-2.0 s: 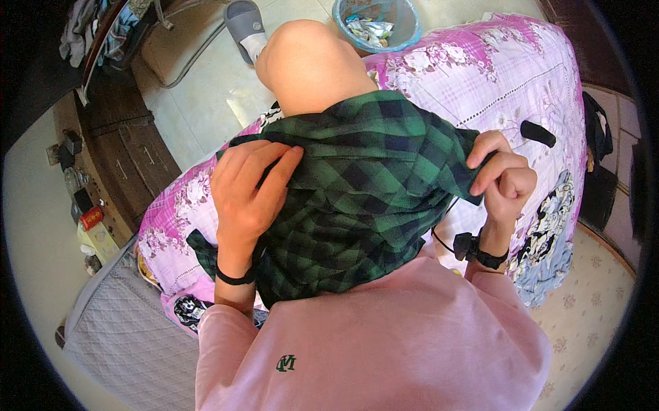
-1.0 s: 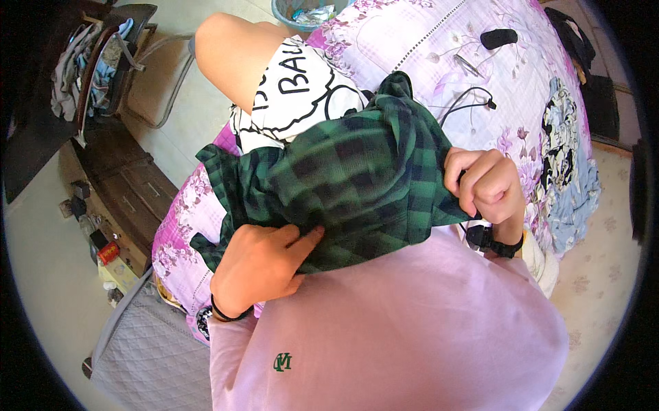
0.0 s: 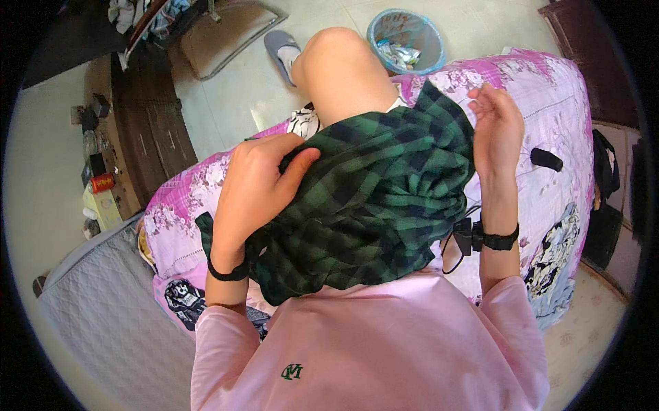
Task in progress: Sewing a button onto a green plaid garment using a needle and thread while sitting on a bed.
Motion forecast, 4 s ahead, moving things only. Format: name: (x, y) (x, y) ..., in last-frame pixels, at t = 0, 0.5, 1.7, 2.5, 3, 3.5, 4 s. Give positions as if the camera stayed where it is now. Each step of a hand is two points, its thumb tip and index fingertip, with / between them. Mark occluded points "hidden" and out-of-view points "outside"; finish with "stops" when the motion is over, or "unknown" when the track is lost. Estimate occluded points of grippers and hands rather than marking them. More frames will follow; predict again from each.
green plaid shirt: (355, 200) (366, 184) (370, 186) (363, 188) (372, 183) (383, 172) (380, 186)
left hand: (313, 154)/(302, 145) (376, 120)/(370, 104) (409, 115)/(406, 99) (409, 125)/(400, 102) (400, 105)/(390, 96) (368, 55)/(376, 41) (419, 119)/(420, 107)
right hand: (490, 89)/(491, 96) (451, 100)/(469, 114) (437, 128)/(448, 119) (431, 130)/(447, 126) (436, 132)/(448, 127) (430, 104)/(442, 102) (443, 96)/(441, 105)

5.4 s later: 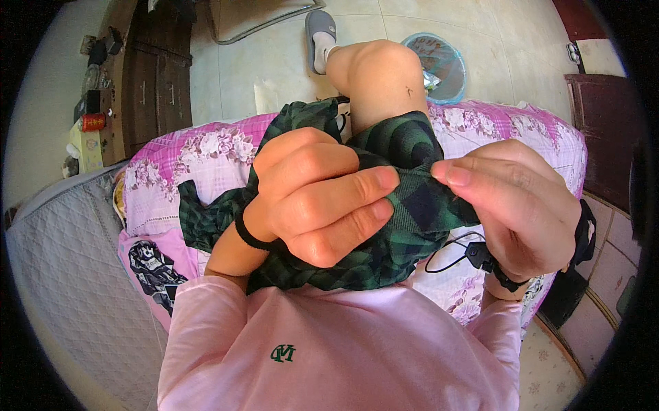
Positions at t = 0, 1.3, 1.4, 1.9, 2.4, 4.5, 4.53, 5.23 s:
green plaid shirt: (376, 231) (383, 238) (383, 238) (376, 239) (359, 226) (350, 219) stops
sewing needle with thread: (422, 173) (433, 209) (432, 210) (432, 181) (428, 137) hidden hidden hidden
left hand: (383, 193)/(377, 200) (382, 202)/(380, 211) (383, 201)/(378, 210) (385, 181)/(398, 173) (413, 161)/(402, 148) (404, 147)/(396, 114) (404, 148)/(395, 114) (406, 132)/(392, 101)
right hand: (453, 201)/(462, 166) (448, 230)/(459, 185) (446, 230)/(459, 185) (457, 206)/(457, 164) (443, 152)/(442, 137) (421, 131)/(416, 121) (421, 132)/(414, 121) (432, 151)/(416, 98)

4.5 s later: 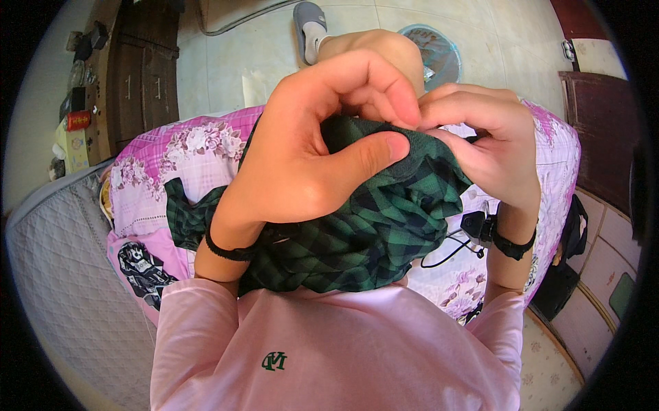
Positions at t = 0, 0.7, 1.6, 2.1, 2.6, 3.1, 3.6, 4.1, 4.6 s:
green plaid shirt: (350, 226) (352, 223) (337, 186) (324, 186) (307, 187) (332, 181) (330, 166) (344, 169) (371, 192)
left hand: (412, 150)/(403, 112) (413, 132)/(399, 97) (360, 82)/(391, 87) (308, 103)/(326, 100) (267, 122)/(289, 104) (271, 110)/(266, 115) (345, 81)/(356, 63) (383, 96)/(392, 80) (415, 121)/(426, 98)
right hand: (426, 130)/(421, 119) (441, 153)/(426, 95) (605, 167)/(604, 172) (604, 186)/(602, 183) (612, 188)/(611, 193) (621, 202)/(620, 209) (628, 185)/(622, 197) (429, 109)/(420, 91) (459, 108)/(456, 103)

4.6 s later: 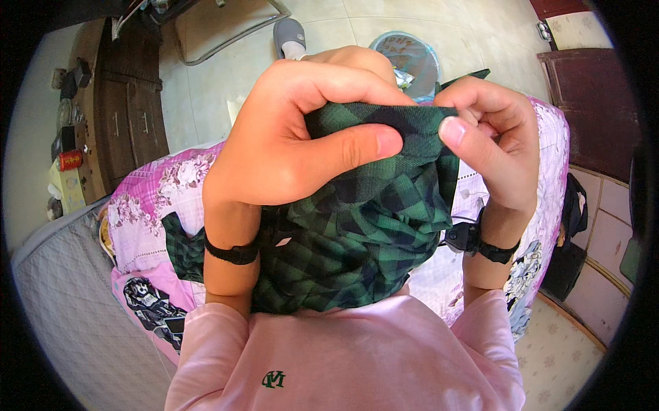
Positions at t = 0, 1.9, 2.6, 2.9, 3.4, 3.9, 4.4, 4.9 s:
green plaid shirt: (355, 221) (323, 193) stops
left hand: (391, 146)/(401, 119) (194, 91)/(185, 85) (102, 163)/(89, 175) (96, 175)/(90, 177) (99, 178)/(92, 176) (96, 184)/(94, 180) (101, 188)/(98, 189) (103, 189)/(100, 193)
right hand: (436, 124)/(432, 118) (478, 193)/(470, 188) (448, 152)/(443, 146) (449, 160)/(446, 155) (448, 165)/(445, 159) stops

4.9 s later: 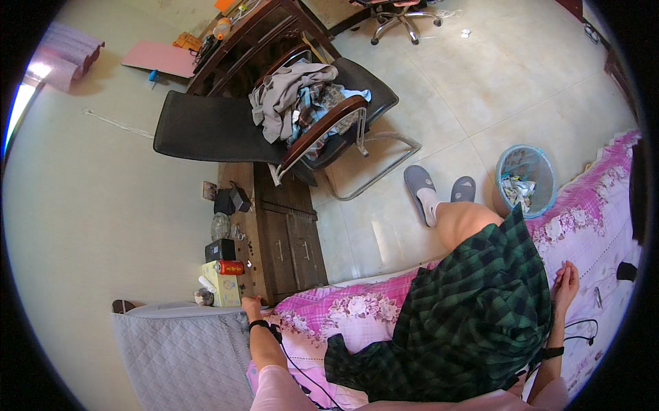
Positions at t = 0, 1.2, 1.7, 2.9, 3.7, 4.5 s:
small dark button: hidden (397, 310) (410, 256) (503, 290) (510, 285) (511, 281)
left hand: (260, 294)/(256, 296) (404, 313)/(385, 294) (405, 262)/(400, 245) (502, 300)/(492, 281) (513, 290)/(503, 280) (510, 284)/(503, 283)
right hand: (568, 266)/(567, 259) (600, 256)/(601, 252) unknown

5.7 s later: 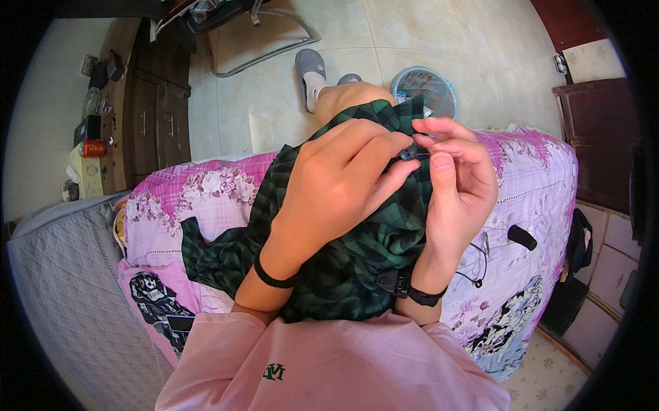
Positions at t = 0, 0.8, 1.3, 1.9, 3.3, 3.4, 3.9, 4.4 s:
green plaid shirt: (355, 247) (355, 247) (340, 220) (312, 231) (299, 230) stops
sewing needle with thread: (423, 154) (592, 184) (494, 169) (340, 160) stops
small dark button: (408, 154) (398, 164) hidden hidden hidden hidden hidden hidden
left hand: (403, 161)/(403, 142) (394, 177)/(380, 148) (340, 129)/(338, 120) (325, 163)/(331, 148) (324, 164)/(331, 155) stops
right hand: (431, 147)/(442, 138) (625, 185)/(617, 185) unknown

